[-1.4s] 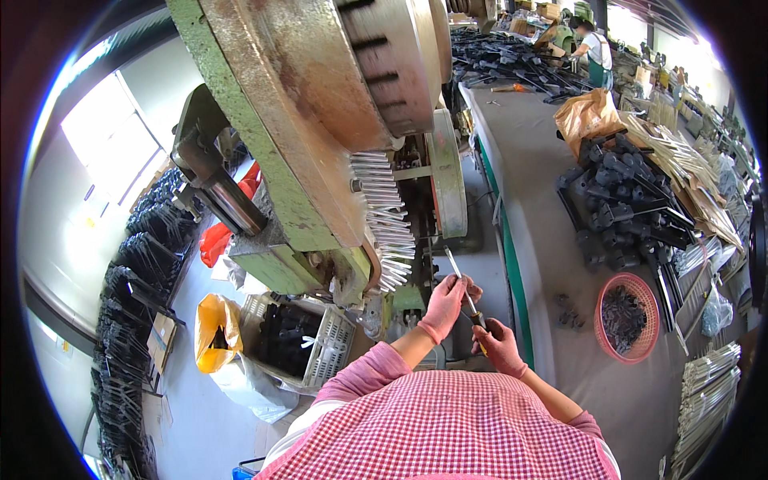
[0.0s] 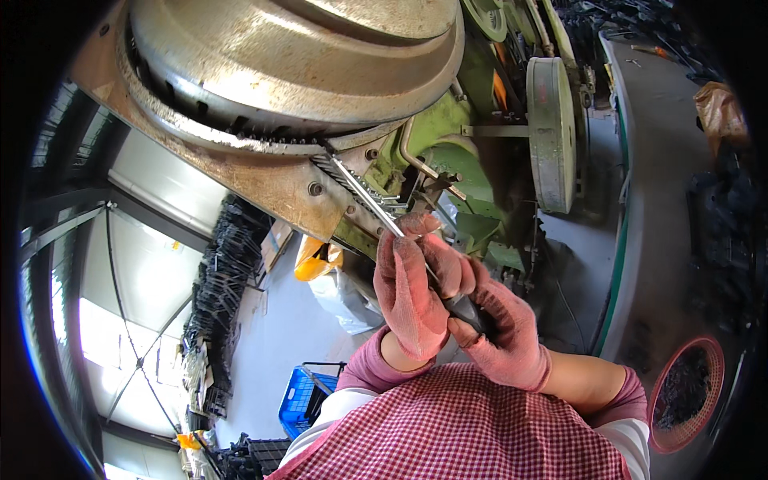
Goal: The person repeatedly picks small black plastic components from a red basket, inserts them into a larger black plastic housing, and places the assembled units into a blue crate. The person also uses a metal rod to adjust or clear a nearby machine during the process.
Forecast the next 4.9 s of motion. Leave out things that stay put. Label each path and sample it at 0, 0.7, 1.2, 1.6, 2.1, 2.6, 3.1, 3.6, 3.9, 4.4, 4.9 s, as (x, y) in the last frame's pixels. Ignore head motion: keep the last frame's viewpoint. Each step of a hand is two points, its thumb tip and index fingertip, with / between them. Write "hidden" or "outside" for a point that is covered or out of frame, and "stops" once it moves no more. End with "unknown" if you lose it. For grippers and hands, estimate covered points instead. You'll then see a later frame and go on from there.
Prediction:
screwdriver with black and yellow handle: (410, 246) (421, 239) (498, 228) (495, 239) (506, 251) (497, 239) (480, 209) (492, 235) stops
left hand: (394, 245)/(431, 213) (424, 262)/(456, 227) (505, 251)/(524, 205) (506, 261)/(523, 237) (516, 274)/(529, 263) (446, 336)/(453, 331) (390, 309)/(394, 308) (455, 311)/(459, 314) (469, 345)/(467, 346) (373, 473)/(373, 475) outside
right hand: (453, 325)/(456, 291) (468, 325)/(466, 292) (512, 295)/(515, 242) (525, 313)/(520, 266) (527, 306)/(523, 278) (509, 247)/(505, 234) (488, 222)/(491, 214) (542, 394)/(555, 391) (561, 450)/(577, 459) (517, 461)/(528, 460) (456, 439)/(462, 438)

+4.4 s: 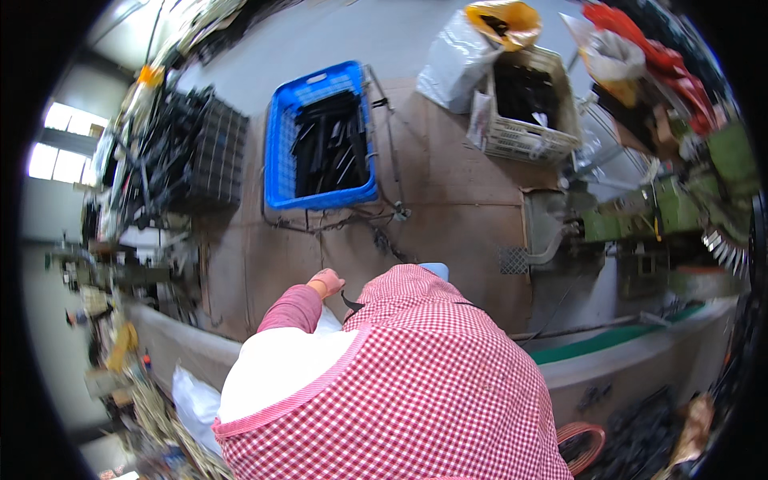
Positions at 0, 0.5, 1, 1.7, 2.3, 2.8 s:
left hand: (343, 283)/(336, 283) (309, 290)/(308, 291) (289, 186)/(287, 189) (313, 175)/(311, 188) (309, 157)/(321, 159) (315, 163)/(320, 164)
right hand: (500, 373)/(501, 378) (475, 311)/(475, 313) (340, 187)/(342, 185) (324, 160)/(337, 167) (320, 150)/(326, 163) (321, 150)/(322, 158)

